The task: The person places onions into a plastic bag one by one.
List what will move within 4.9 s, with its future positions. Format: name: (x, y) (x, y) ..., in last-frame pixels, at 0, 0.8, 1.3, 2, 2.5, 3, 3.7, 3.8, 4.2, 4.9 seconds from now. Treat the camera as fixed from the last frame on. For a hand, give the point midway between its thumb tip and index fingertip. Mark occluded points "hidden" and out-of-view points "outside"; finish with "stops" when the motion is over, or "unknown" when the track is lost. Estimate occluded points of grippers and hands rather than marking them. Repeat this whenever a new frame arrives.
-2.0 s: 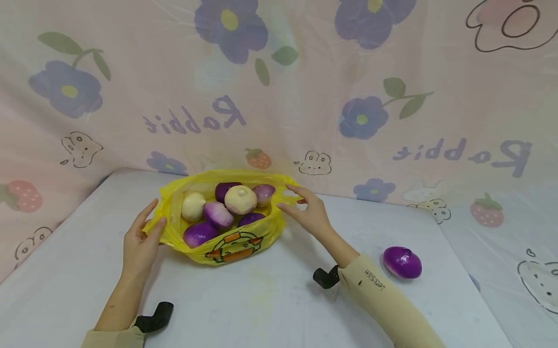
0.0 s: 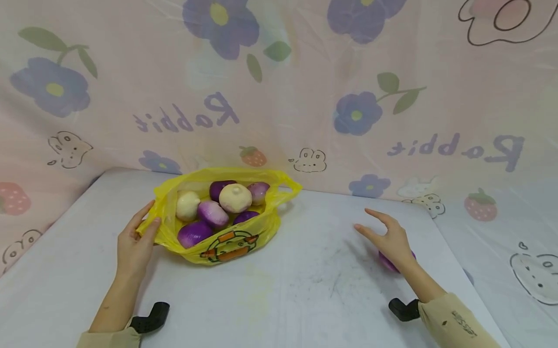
purple onion: (391, 261) (391, 261) (403, 262) (395, 253) (378, 240) (354, 232) (326, 219) (324, 218) (314, 216) (295, 208)
right hand: (366, 218) (388, 235) (396, 246) (389, 243) (370, 231) (347, 223) (317, 212) (315, 212) (304, 208) (285, 203)

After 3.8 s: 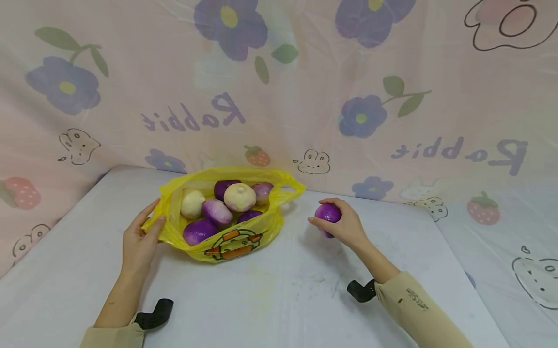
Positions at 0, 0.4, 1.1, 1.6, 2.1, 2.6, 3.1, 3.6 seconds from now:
purple onion: (328, 217) (319, 214) (299, 206) (278, 199) (254, 195) (230, 190) (218, 186) hidden
right hand: (318, 212) (308, 208) (289, 202) (266, 195) (242, 192) (219, 187) (206, 184) unknown

